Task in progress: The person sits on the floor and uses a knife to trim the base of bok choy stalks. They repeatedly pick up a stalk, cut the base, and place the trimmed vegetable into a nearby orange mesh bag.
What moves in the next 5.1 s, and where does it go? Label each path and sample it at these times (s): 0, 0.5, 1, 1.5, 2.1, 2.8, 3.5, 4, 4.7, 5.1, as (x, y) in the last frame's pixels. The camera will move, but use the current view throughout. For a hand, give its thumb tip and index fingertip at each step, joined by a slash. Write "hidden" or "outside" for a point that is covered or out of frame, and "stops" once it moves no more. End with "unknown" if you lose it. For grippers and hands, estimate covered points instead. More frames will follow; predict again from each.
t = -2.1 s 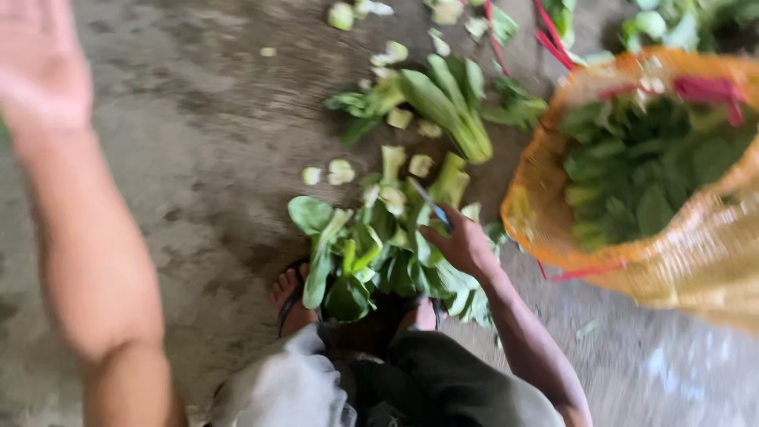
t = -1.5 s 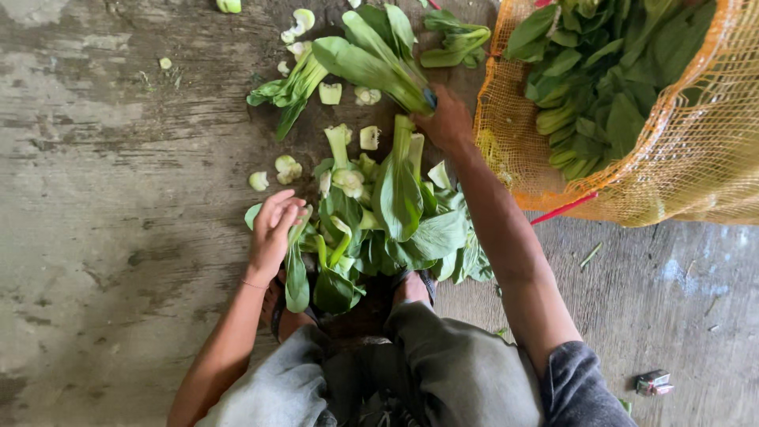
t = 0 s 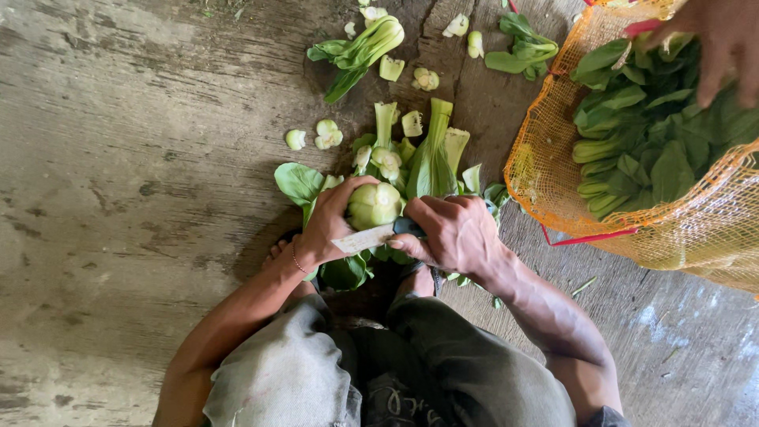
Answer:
blue-handled knife: (382, 234) (391, 223) (438, 176) (413, 189) (446, 178) (456, 163) (492, 166) (600, 110) (440, 207) (389, 234)
medium bok choy: (374, 208) (367, 222) (369, 219) (371, 207) (390, 263) outside hidden hidden hidden hidden
small bok choy: hidden hidden hidden hidden hidden (553, 80) (553, 80) (565, 87) (416, 233) (373, 210)
left hand: (393, 237)/(379, 183) (380, 247)/(372, 196) (385, 245)/(366, 187) (389, 234)/(371, 174) (402, 263)/(416, 231) outside (313, 178)/(298, 153) (333, 194)/(327, 176) (418, 251)/(411, 193) (396, 240)/(373, 187)
right hand: (390, 245)/(423, 221) (396, 232)/(429, 215) (446, 181)/(462, 193) (398, 215)/(407, 193) (423, 197)/(419, 175) (433, 172)/(430, 158) (494, 173)/(501, 162) (559, 107)/(618, 79) (432, 216)/(433, 185) (401, 242)/(423, 228)

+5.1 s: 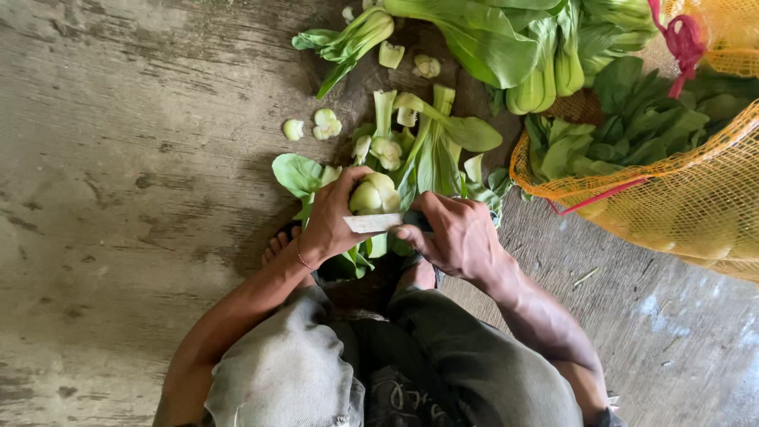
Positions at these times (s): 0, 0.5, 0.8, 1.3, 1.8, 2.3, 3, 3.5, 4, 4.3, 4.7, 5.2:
blue-handled knife: (389, 221) (383, 232) (381, 246) (402, 222) (433, 196) (440, 182) (590, 106) (624, 98) (454, 161) (423, 194) (377, 214) (372, 225)
small bok choy: (374, 198) (372, 215) (371, 224) (373, 237) (344, 201) (262, 203) hidden hidden hidden hidden hidden hidden
slender bok choy: (568, 57) (568, 57) (568, 57) (568, 57) (568, 57) (568, 57) (568, 57) (611, 50) (421, 188) (365, 196) (366, 192) (362, 201)
left hand: (396, 227)/(373, 174) (388, 241)/(379, 196) (393, 242)/(380, 204) (387, 261)/(381, 211) (367, 214)/(349, 157) (233, 165)/(246, 170) (175, 167)/(170, 167) (256, 160)/(251, 147) (393, 225)/(371, 160) (384, 217)/(372, 167) (388, 214)/(360, 163) (385, 218)/(355, 177)
right hand: (401, 228)/(423, 215) (390, 243)/(417, 224) (391, 255)/(416, 234) (404, 234)/(425, 219) (436, 186)/(418, 214) (427, 177)/(431, 191) (585, 62)/(586, 69) (604, 49)/(634, 55) (418, 218)/(444, 157) (402, 221)/(415, 183) (378, 230)/(400, 208) (371, 239)/(402, 221)

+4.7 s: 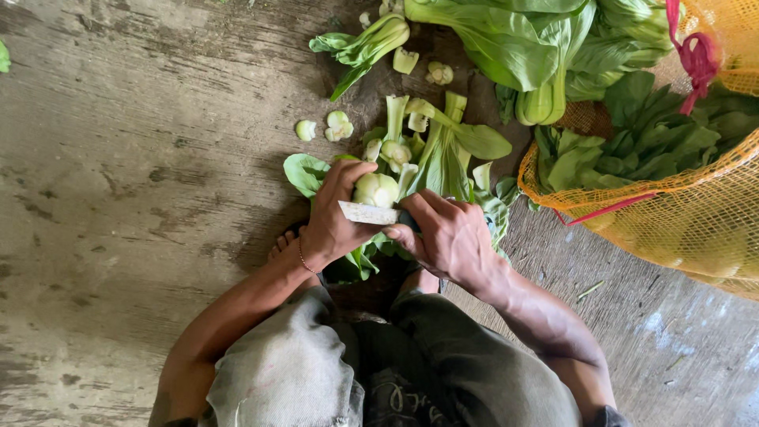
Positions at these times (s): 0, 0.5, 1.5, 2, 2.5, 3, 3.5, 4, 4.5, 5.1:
blue-handled knife: (385, 216) (380, 226) (392, 192) (458, 174) (475, 144) (562, 105) (636, 190) (429, 212) (446, 216) (401, 237)
slender bok choy: (375, 193) (370, 203) (365, 216) (347, 240) hidden hidden hidden hidden hidden hidden
plump bok choy: (543, 93) (543, 93) (543, 93) (543, 93) (543, 93) (546, 84) (549, 157) (412, 240) (378, 190) (385, 197)
left hand: (395, 216)/(371, 165) (392, 220)/(365, 179) (389, 223)/(369, 192) (358, 195)/(358, 194) (39, 176)/outside (302, 195)/(287, 165) (424, 242)/(419, 197) (408, 285)/(427, 194) (395, 240)/(368, 143) (399, 249)/(370, 153)
right hand: (385, 231)/(408, 211) (379, 240)/(410, 224) (413, 202)/(433, 210) (443, 179)/(439, 190) (464, 150)/(467, 154) (515, 106)/(595, 74) (549, 195)/(668, 169) (413, 263)/(444, 186) (457, 226)/(470, 201) (415, 251)/(442, 219)

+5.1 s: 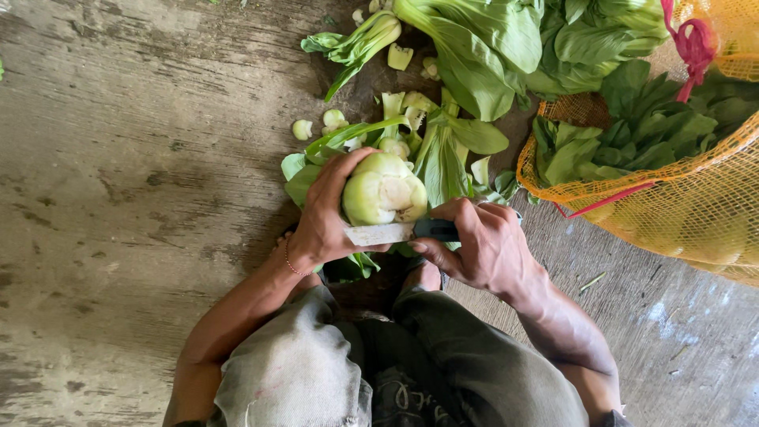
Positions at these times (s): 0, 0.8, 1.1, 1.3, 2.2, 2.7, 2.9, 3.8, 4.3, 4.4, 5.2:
blue-handled knife: (401, 232) (400, 239) (396, 235) (422, 220) (438, 173) (454, 163) (449, 166) (461, 28) (450, 30) (446, 56) (453, 154)
plump bok choy: (383, 193) (380, 204) (377, 205) (375, 212) (406, 237) (338, 205) outside outside outside outside hidden
large leafy bok choy: (472, 45) (472, 45) (472, 45) (472, 45) (472, 45) (472, 45) (472, 45) (472, 45) (480, 6) (471, 34) (361, 146)
left hand: (399, 245)/(367, 149) (399, 248)/(363, 160) (395, 240)/(359, 163) (401, 258)/(371, 177) (404, 280)/(404, 197) (278, 134)/(319, 135) outside (326, 117)/(329, 121) (345, 133)/(350, 131) (364, 135)/(362, 127) (393, 197)/(375, 96)
right hand: (416, 247)/(442, 214) (412, 256)/(441, 225) (410, 251)/(438, 227) (424, 222)/(445, 208) (422, 195)/(437, 186) (435, 176)/(436, 173) (431, 175)/(432, 174) (433, 57)/outside (443, 53)/(450, 3) (443, 75)/(447, 31) (407, 197)/(414, 153)

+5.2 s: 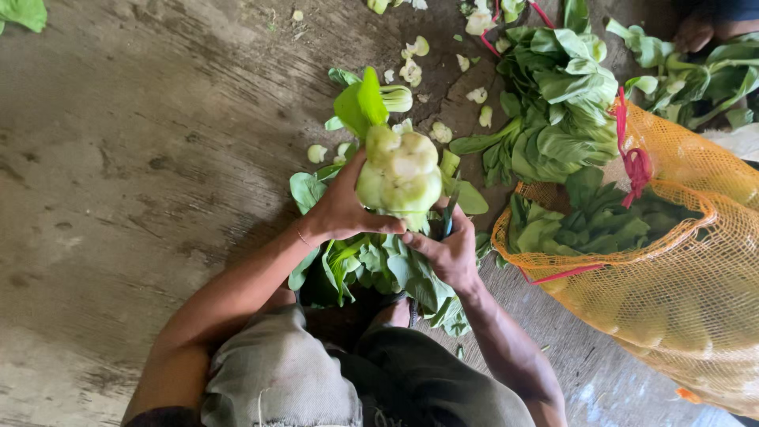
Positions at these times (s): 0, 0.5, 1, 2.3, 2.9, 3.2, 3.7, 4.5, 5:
blue-handled knife: (451, 208) (449, 202) (443, 226) (425, 205) (454, 221) (472, 213) (514, 216) (441, 212) (442, 202)
large leafy bok choy: (397, 178) (395, 189) (397, 207) (401, 218) (414, 228) (428, 222) (410, 221) (428, 233) (437, 220)
left hand: (401, 230)/(398, 144) (413, 236)/(391, 165) (384, 252)/(386, 184) (403, 259)/(388, 200) (384, 274)/(410, 209) (384, 266)/(400, 189) (365, 264)/(386, 185) (365, 268)/(397, 202) (374, 249)/(401, 189)
right hand: (404, 236)/(415, 199) (402, 229)/(443, 185) (428, 241)/(436, 221) (427, 199)/(439, 195) (429, 246)/(445, 204) (421, 227)/(426, 218) (468, 250)/(490, 211) (415, 265)/(413, 206) (412, 251)/(435, 210)

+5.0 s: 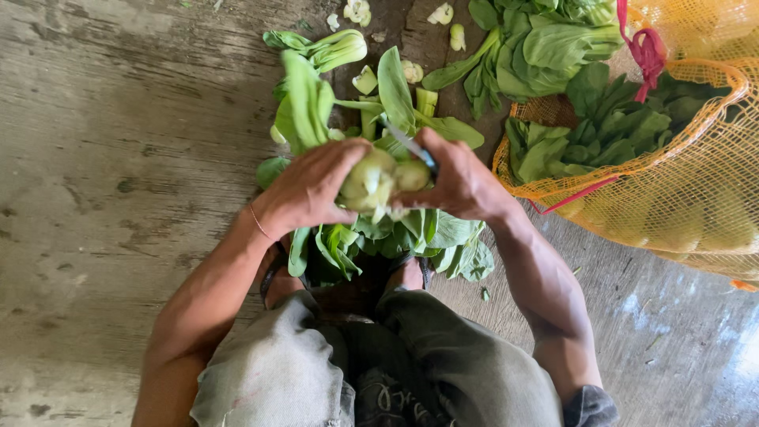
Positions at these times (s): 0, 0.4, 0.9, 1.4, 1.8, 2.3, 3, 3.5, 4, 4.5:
blue-handled knife: (415, 148) (424, 183) (393, 176) (377, 214) (379, 197) (385, 185) (359, 192) (371, 180) (376, 192) (355, 174)
large leafy bok choy: (374, 181) (334, 135) (358, 178) (355, 196) (355, 199) (358, 168) (355, 171) (350, 168) (339, 157) (336, 154)
left hand: (360, 216)/(367, 146) (341, 168)/(311, 83) (354, 201)/(351, 125) (360, 241)/(365, 151) (353, 247)/(363, 166) (382, 213)/(338, 131) (380, 203)/(321, 139) (369, 198)/(313, 144) (368, 181)/(300, 132) (359, 179)/(299, 133)
right hand: (395, 210)/(412, 159) (411, 196)/(426, 160) (409, 189)/(419, 159) (399, 213)/(410, 183) (401, 183)/(422, 165) (413, 197)/(419, 180) (381, 207)/(395, 190) (402, 188)/(410, 180) (399, 207)/(411, 188) (368, 200)/(380, 183)

